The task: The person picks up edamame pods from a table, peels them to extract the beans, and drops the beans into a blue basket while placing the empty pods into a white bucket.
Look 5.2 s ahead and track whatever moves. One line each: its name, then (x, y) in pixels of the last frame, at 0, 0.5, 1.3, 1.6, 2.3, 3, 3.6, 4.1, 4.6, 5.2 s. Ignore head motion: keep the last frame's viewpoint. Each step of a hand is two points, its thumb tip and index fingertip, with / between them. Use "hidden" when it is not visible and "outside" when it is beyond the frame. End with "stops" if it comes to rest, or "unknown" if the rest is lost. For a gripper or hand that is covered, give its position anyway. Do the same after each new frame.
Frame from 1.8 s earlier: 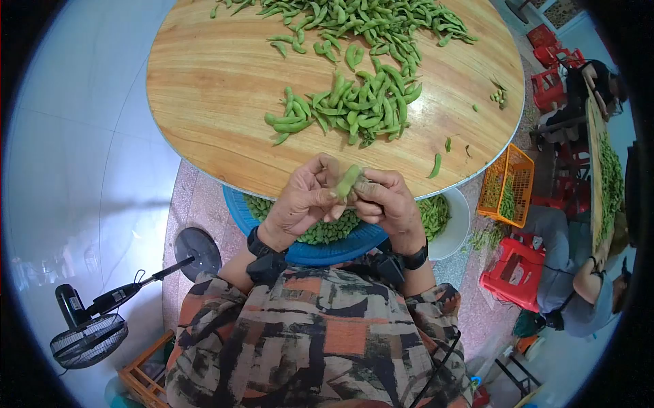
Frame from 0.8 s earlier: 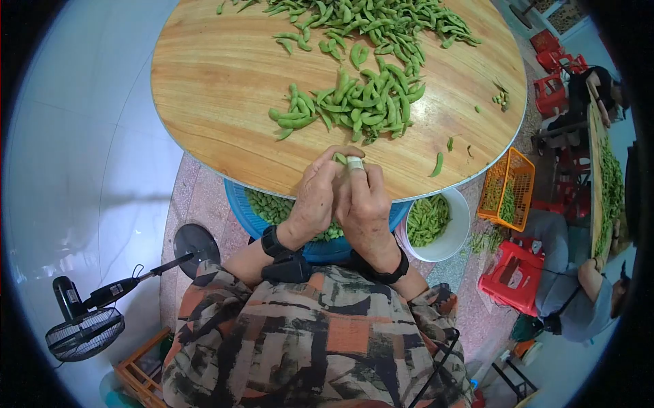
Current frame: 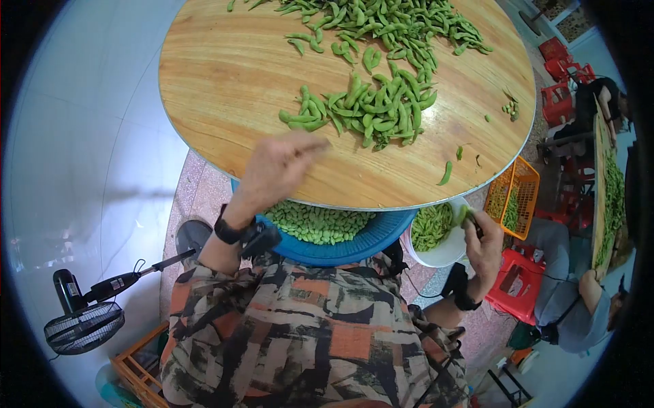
green edamame pod: (308, 125) (353, 145) (372, 179) (369, 178) (368, 172) (372, 169) (370, 172) (355, 181) (467, 223) hidden
green edamame pod: (299, 135) (299, 135) (299, 135) (299, 135) (299, 135) (299, 135) (299, 135) (299, 135) (299, 135) (360, 159)
small dark peeling tool: (475, 225) (412, 184) (394, 182) (391, 196) (387, 193) (392, 195) (392, 188) (377, 199) (479, 226) (392, 181)
left hand: (324, 169)/(332, 162) (333, 158)/(333, 146) (357, 193)/(361, 190) (356, 184)/(360, 171) (358, 176)/(365, 181) (356, 179)/(363, 162) (357, 186)/(358, 183) (351, 180)/(361, 180) (309, 165)/(314, 159) (345, 172)/(348, 165)
right hand: (468, 225)/(466, 215) (402, 183)/(395, 169) (381, 182)/(368, 175) (376, 194)/(373, 183) (377, 184)/(376, 173) (381, 181)/(384, 163) (373, 182)/(374, 170) (369, 187)/(371, 172) (476, 225)/(475, 214) (383, 175)/(375, 165)

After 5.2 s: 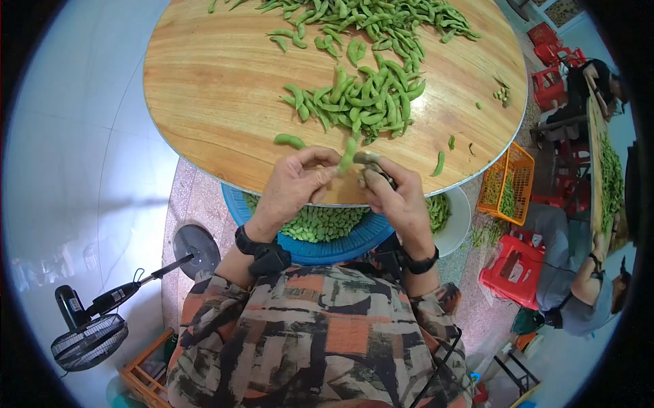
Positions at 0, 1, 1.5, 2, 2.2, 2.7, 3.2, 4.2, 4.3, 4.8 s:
green edamame pod: (347, 155) (354, 176) (348, 163) (349, 160) (357, 162) (360, 167) (440, 198) hidden hidden hidden
green edamame pod: (290, 140) (290, 140) (290, 140) (290, 140) (290, 140) (290, 140) (290, 140) (360, 167) (361, 169) (362, 185)
small dark peeling tool: (383, 175) (379, 194) (383, 191) (387, 189) (389, 188) (383, 189) (463, 201) (383, 180) stops
left hand: (334, 169)/(337, 161) (353, 181)/(353, 176) (347, 168)/(362, 162) (349, 162)/(366, 152) (350, 161)/(364, 158) (350, 170)/(364, 166) (342, 222)/(355, 220) (343, 180)/(342, 173) (344, 182)/(344, 176) (349, 190)/(352, 189)
right hand: (373, 170)/(365, 160) (365, 190)/(359, 177) (353, 184)/(357, 170) (359, 182)/(362, 163) (369, 179)/(368, 165) (370, 179)/(367, 165) (450, 202)/(448, 187) (368, 174)/(356, 166) (369, 176)/(356, 169) (374, 183)/(360, 176)

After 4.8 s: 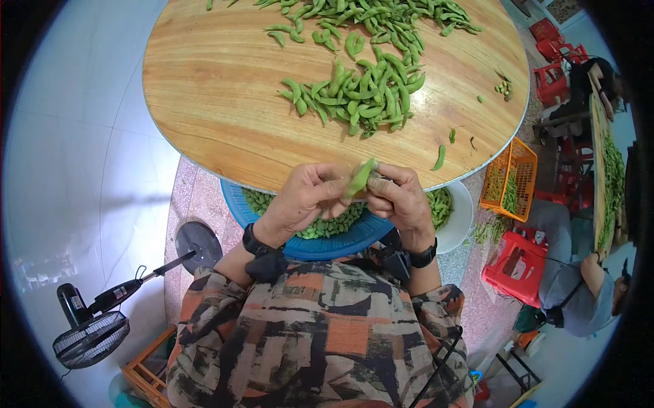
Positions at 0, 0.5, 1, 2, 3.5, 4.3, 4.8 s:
green edamame pod: (293, 89) (293, 89) (293, 89) (293, 89) (357, 169) (347, 152) (364, 158)
small dark peeling tool: (381, 176) (382, 190) (376, 190) (482, 217) (382, 182) (387, 176) (391, 173)
left hand: (347, 184)/(350, 183) (352, 181)/(353, 164) (344, 164)/(352, 180) (299, 142)/(306, 130) (357, 172)/(357, 163) (348, 156)/(360, 150) (356, 160)/(363, 168)
right hand: (372, 176)/(358, 169) (368, 184)/(363, 174) (365, 182)/(363, 169) (475, 215)/(474, 203) (365, 181)/(358, 175) (351, 173)/(355, 155) (373, 173)/(366, 175)

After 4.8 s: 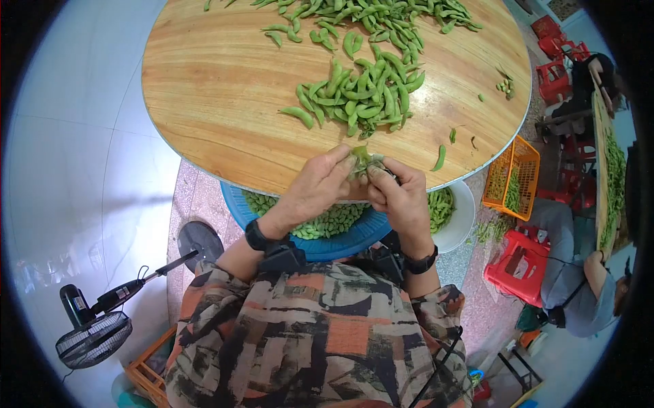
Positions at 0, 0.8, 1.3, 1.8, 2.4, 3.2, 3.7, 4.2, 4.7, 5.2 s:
green edamame pod: (362, 159) (352, 158) (350, 168) hidden hidden hidden hidden hidden hidden hidden
green edamame pod: (298, 114) (298, 114) (298, 114) (298, 114) (356, 164) (362, 176) (357, 171) (344, 155) (364, 162) hidden
small dark peeling tool: (389, 174) (380, 183) (380, 188) (470, 221) (390, 182) (390, 186) (383, 190) (387, 185) (391, 181) (489, 221)
left hand: (354, 161)/(361, 169) (351, 169)/(364, 166) (349, 179)/(364, 167) (302, 181)/(316, 173) (346, 173)/(349, 174) (349, 183)/(351, 193) (351, 177)/(356, 184) (343, 162)/(362, 159) (354, 171)/(368, 165) (299, 113)/(305, 99)
right hand: (371, 174)/(364, 177) (369, 171)/(368, 156) (368, 179)/(366, 164) (463, 221)/(456, 206) (374, 176)/(363, 166) (368, 185)/(360, 181) (368, 188)/(364, 176) (351, 177)/(355, 160) (374, 174)/(368, 168) (486, 218)/(487, 206)

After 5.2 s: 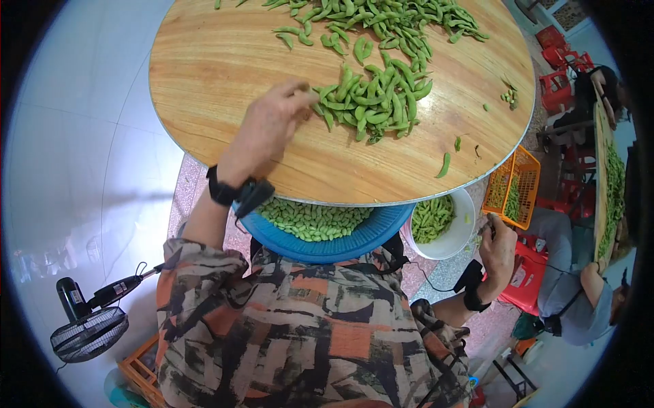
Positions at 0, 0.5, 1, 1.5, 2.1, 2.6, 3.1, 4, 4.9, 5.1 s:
green edamame pod: (315, 103) (343, 148) (358, 168) (362, 176) (362, 171) (363, 170) (355, 184) hidden hidden hidden
small dark peeling tool: (490, 228) (393, 185) (386, 177) (390, 191) (381, 193) (383, 193) (383, 203) (475, 213) (398, 179) (397, 186)
left hand: (310, 116)/(316, 102) (331, 153)/(331, 148) (343, 171)/(343, 174) (359, 186)/(359, 175) (352, 171)/(357, 186) (360, 175)/(374, 167) (357, 177)/(370, 174) (352, 126)/(350, 109) (346, 183)/(349, 180) (352, 189)/(360, 197)
right hand: (487, 226)/(488, 214) (380, 179)/(373, 162) (368, 172)/(356, 163) (371, 187)/(363, 175) (371, 187)/(368, 178) (374, 183)/(373, 167) (372, 189)/(368, 175) (468, 209)/(468, 193) (384, 174)/(372, 168) (390, 184)/(376, 181)

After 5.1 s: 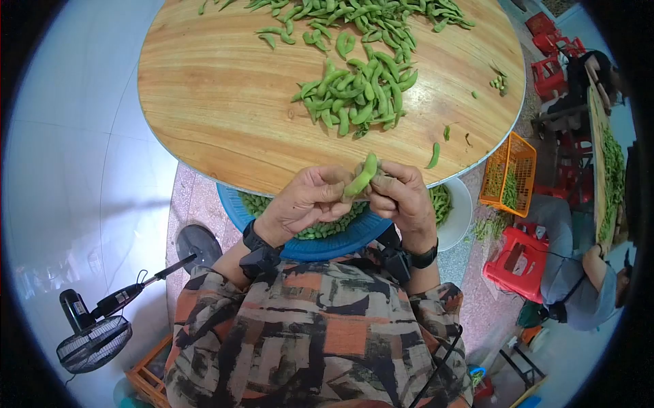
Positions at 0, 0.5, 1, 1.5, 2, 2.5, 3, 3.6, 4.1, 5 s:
green edamame pod: (363, 176) (355, 172) (350, 163) (331, 162) (339, 158) (341, 158) (334, 157) (335, 160) (456, 214) hidden
green edamame pod: (343, 122) (343, 122) (343, 122) (343, 122) (343, 122) (343, 122) (343, 122) (343, 122) (343, 122) (335, 148)
small dark peeling tool: (384, 178) (382, 195) (373, 191) (370, 192) (367, 192) (364, 192) (368, 188) (375, 177) (479, 220) (367, 160)
left hand: (337, 183)/(347, 191) (356, 185)/(350, 183) (347, 169)/(355, 175) (335, 160)/(356, 152) (333, 163)/(349, 158) (325, 161)/(345, 151) (325, 155)/(345, 142) (321, 161)/(338, 143) (338, 179)/(343, 171) (326, 170)/(328, 157)
right hand: (377, 176)/(362, 175) (370, 190)/(366, 178) (364, 182)/(362, 172) (349, 181)/(344, 161) (353, 180)/(352, 156) (354, 174)/(354, 154) (347, 178)/(348, 160) (359, 172)/(353, 155) (470, 222)/(467, 209) (350, 155)/(339, 158)

